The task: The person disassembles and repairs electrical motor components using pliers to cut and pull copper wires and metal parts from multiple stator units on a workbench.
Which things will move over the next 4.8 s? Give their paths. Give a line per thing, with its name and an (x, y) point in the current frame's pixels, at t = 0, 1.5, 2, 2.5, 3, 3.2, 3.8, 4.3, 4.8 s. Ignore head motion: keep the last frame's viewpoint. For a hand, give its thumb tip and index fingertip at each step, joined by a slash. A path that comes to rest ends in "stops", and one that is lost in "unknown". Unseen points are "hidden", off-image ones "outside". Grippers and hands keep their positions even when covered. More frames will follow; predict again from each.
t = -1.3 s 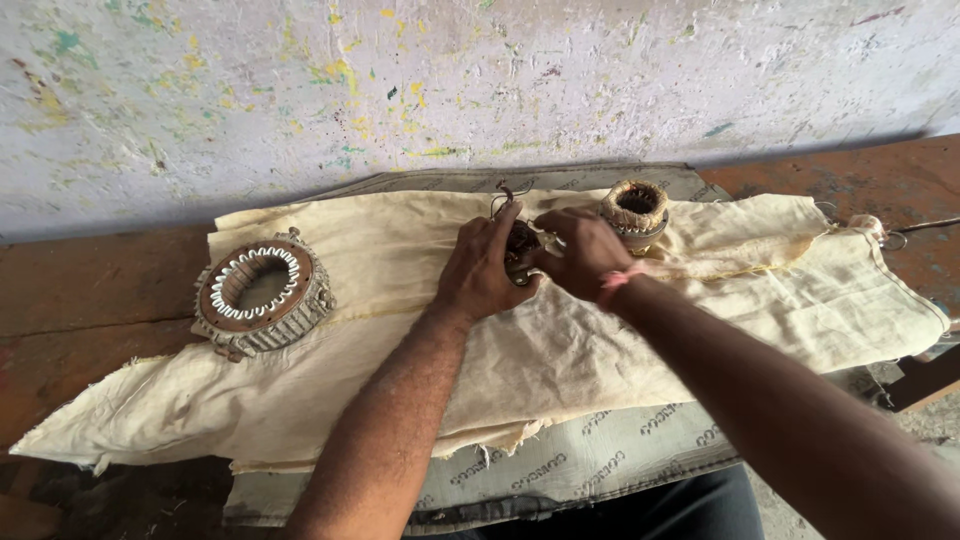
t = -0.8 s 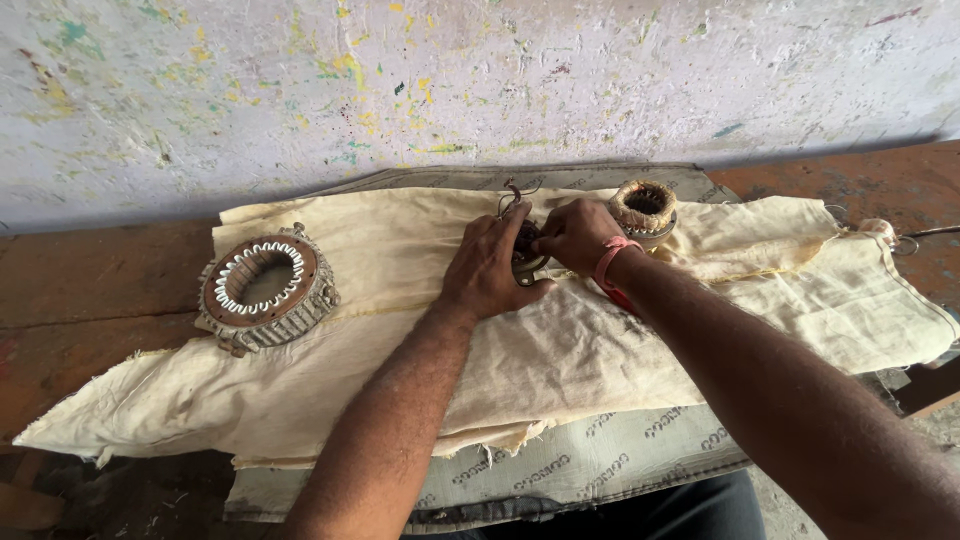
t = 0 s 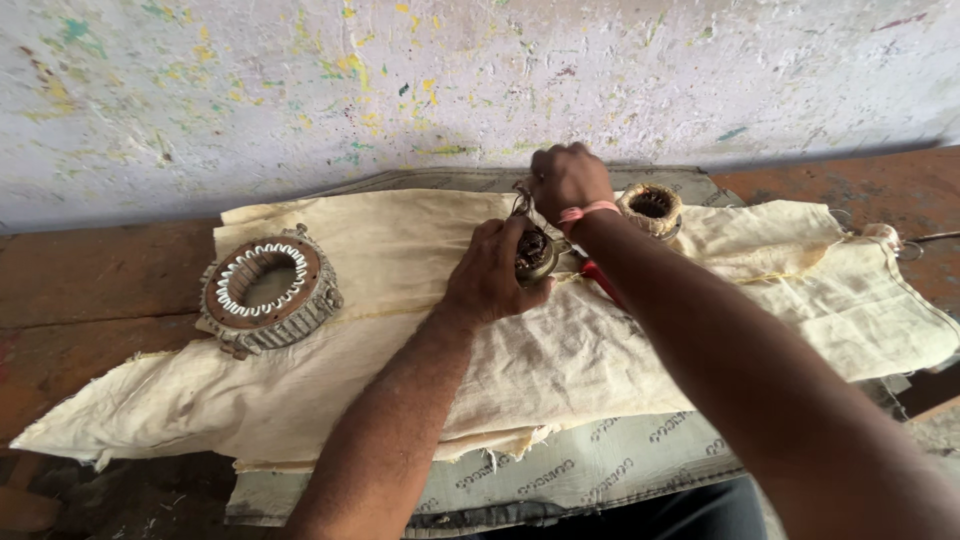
right hand: (533, 176)/(538, 172) (629, 309)/(624, 290) (618, 307)/(602, 277) (612, 299)/(619, 267) (609, 307)/(623, 277) (619, 300)/(621, 266) (611, 297)/(604, 258) (608, 298)/(627, 272) (608, 296)/(613, 272)

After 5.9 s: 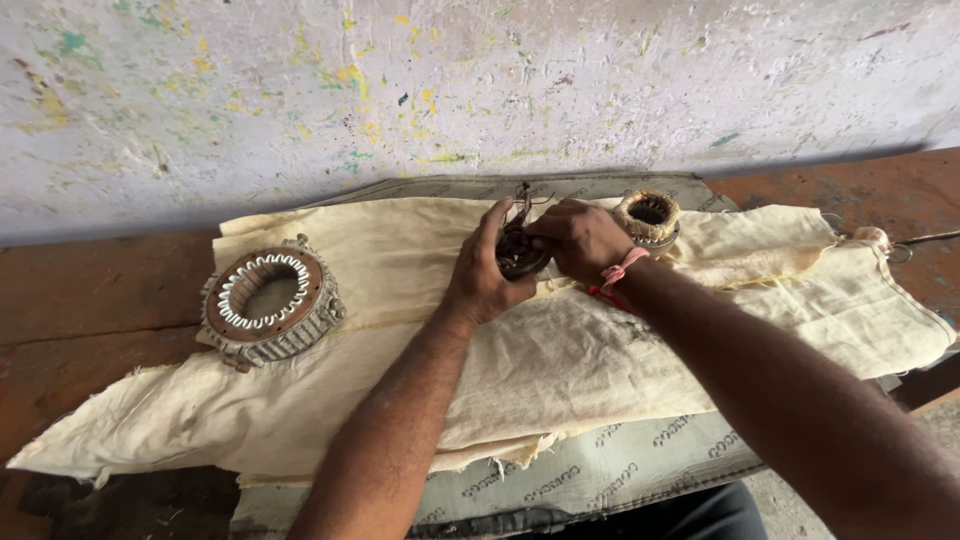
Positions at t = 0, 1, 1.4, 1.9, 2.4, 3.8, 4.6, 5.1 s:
red-handled cutting pliers: (605, 294) (617, 282) (631, 272) (614, 272) (595, 280) (607, 269) (601, 272) (598, 267)
left hand: (530, 278)/(508, 200) (539, 282)/(523, 204) (546, 285)/(529, 204) (523, 253)/(528, 210) (520, 255)/(526, 216) (527, 245)/(523, 233) stops
right hand: (539, 245)/(529, 233) (618, 294)/(643, 280) (647, 289)/(652, 303) (631, 293)/(634, 288) (599, 319)/(608, 288) (601, 292)/(595, 286) (624, 309)/(607, 268) (614, 299)/(596, 255)

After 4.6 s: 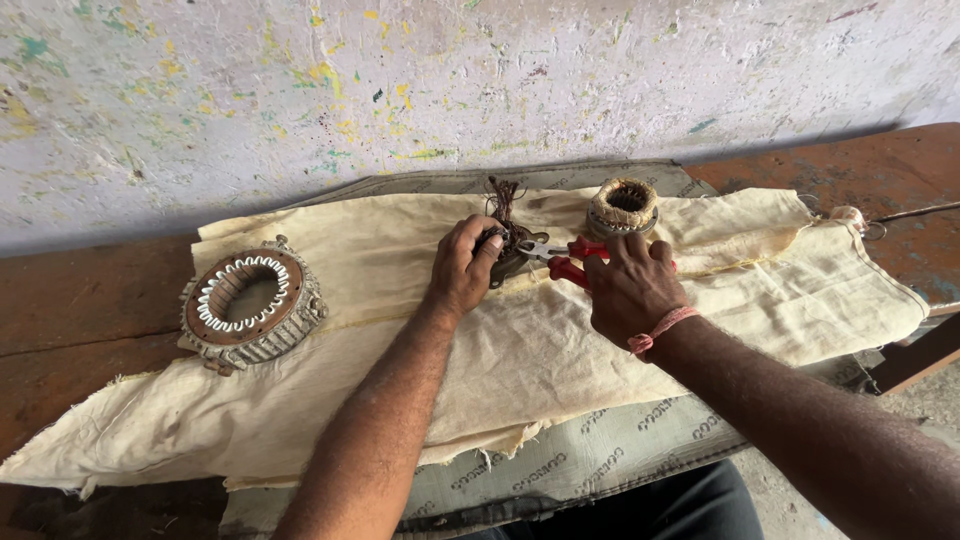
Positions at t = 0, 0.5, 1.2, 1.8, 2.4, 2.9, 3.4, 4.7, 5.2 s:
red-handled cutting pliers: (574, 261) (572, 256) (567, 269) (584, 219) (594, 278) (594, 278) (594, 278) (601, 271) (628, 242)
left hand: (498, 238)/(496, 227) (501, 239)/(498, 229) (504, 243)/(499, 235) (494, 235)/(491, 234) (496, 238)/(498, 239) (502, 245)/(499, 245) (474, 219)/(465, 202) (480, 248)/(464, 224) (479, 251)/(464, 220)
right hand: (602, 297)/(583, 258) (591, 288)/(571, 246) (581, 284)/(586, 259) (577, 241)/(591, 235) (502, 215)/(505, 221) (484, 202)/(496, 195) (594, 289)/(612, 255) (596, 288)/(620, 261) (612, 243)/(636, 241)

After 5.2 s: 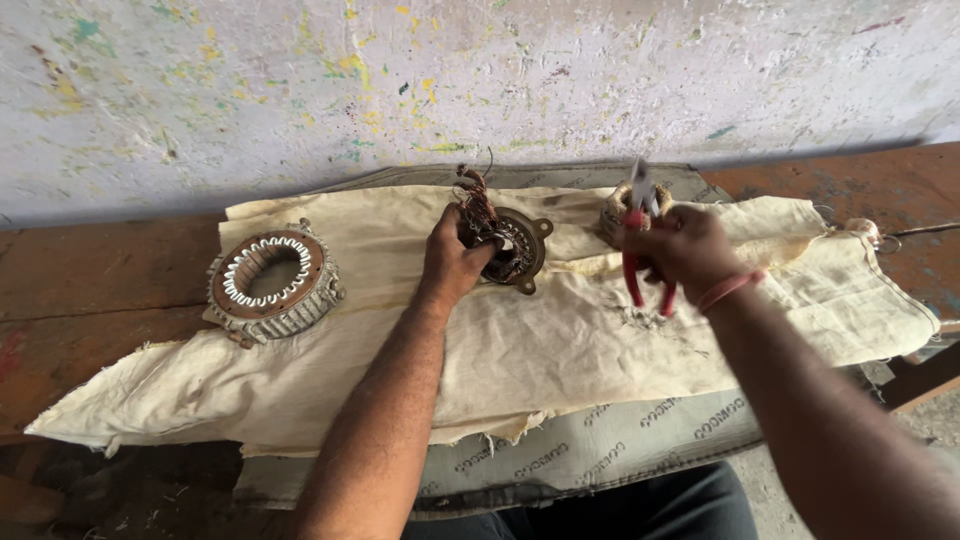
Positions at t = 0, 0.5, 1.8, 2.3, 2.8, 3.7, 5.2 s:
small stator with loose copper wires: (506, 246) (501, 241) (482, 228) (488, 233) stops
red-handled cutting pliers: (643, 240) (631, 212) (554, 297) (569, 283) (557, 296) (571, 289) (564, 278)
left hand: (495, 244)/(482, 213) (494, 232)/(473, 217) (469, 217)/(459, 214) (476, 224)/(463, 210) stops
right hand: (627, 242)/(652, 242) (613, 222)/(611, 215) (551, 295)/(546, 312) (556, 288)/(558, 297) (552, 320)/(557, 320) (561, 304)/(564, 303) (551, 295)/(552, 297)

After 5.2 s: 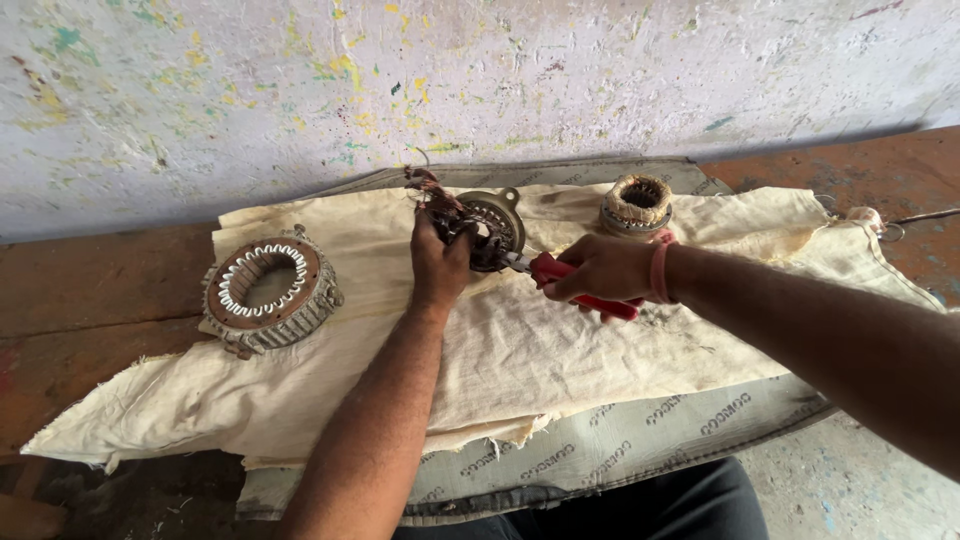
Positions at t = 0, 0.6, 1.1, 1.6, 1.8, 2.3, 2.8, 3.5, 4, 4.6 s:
red-handled cutting pliers: (561, 276) (558, 282) (610, 271) (634, 280) (634, 280) (634, 280) (620, 276) (628, 266) (578, 309) (573, 292)
left hand: (470, 227)/(454, 206) (473, 230)/(456, 210) (468, 216)/(453, 201) (477, 217)/(461, 204) (488, 222)/(466, 212) (471, 230)/(456, 207) (476, 228)/(466, 210) (478, 230)/(466, 208) (477, 234)/(467, 208) (494, 239)/(473, 215)
right hand: (548, 293)/(549, 295) (568, 318)/(570, 305) (591, 296)/(624, 266) (507, 261)/(514, 252) (514, 259)/(526, 257) (477, 290)/(479, 289) (618, 295)/(637, 264) (638, 283)/(648, 288) (585, 320)/(562, 312) (567, 303)/(568, 293)

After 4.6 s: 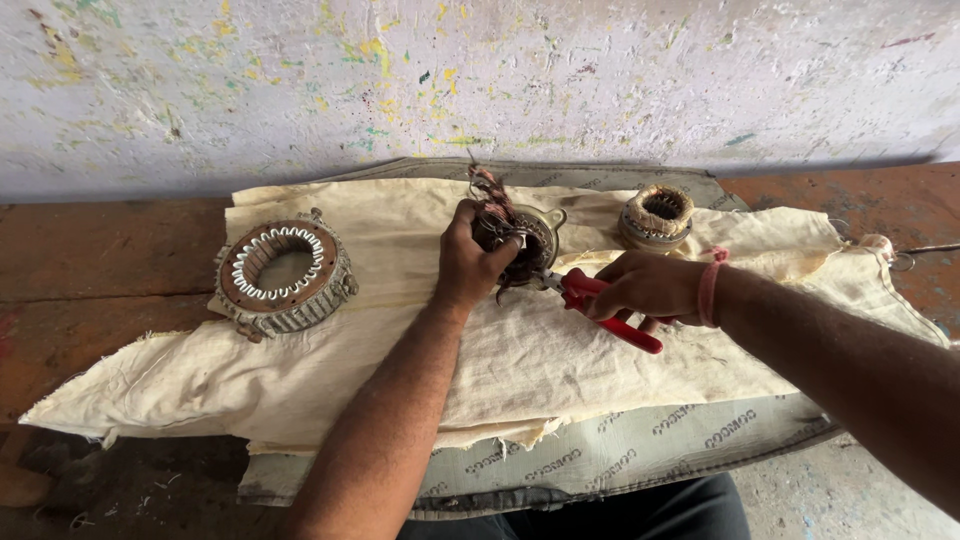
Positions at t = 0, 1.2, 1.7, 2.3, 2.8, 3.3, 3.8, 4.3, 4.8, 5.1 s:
small stator with loose copper wires: (519, 243) (513, 237) (514, 240) (520, 242) (519, 241) (515, 237) (510, 237) (494, 225) (505, 229) (503, 233)
red-handled cutting pliers: (594, 300) (580, 298) (579, 301) (582, 296) (581, 287) (582, 294) (576, 301) (632, 268) (654, 284) (654, 284)
left hand: (515, 239)/(496, 214) (498, 236)/(495, 227) (499, 238)/(500, 228) (510, 244)/(500, 225) (514, 249)/(500, 217) (501, 238)/(494, 226) (494, 236)/(486, 219) (479, 220)/(477, 206) (502, 221)/(500, 215) (505, 225)/(504, 219)
right hand: (585, 310)/(585, 300) (577, 326)/(586, 302) (571, 329)/(598, 335) (570, 318)/(591, 322) (590, 325)/(602, 320) (594, 320)/(595, 294) (566, 325)/(585, 333) (615, 291)/(637, 251) (508, 258)/(534, 256) (519, 262)/(525, 259)

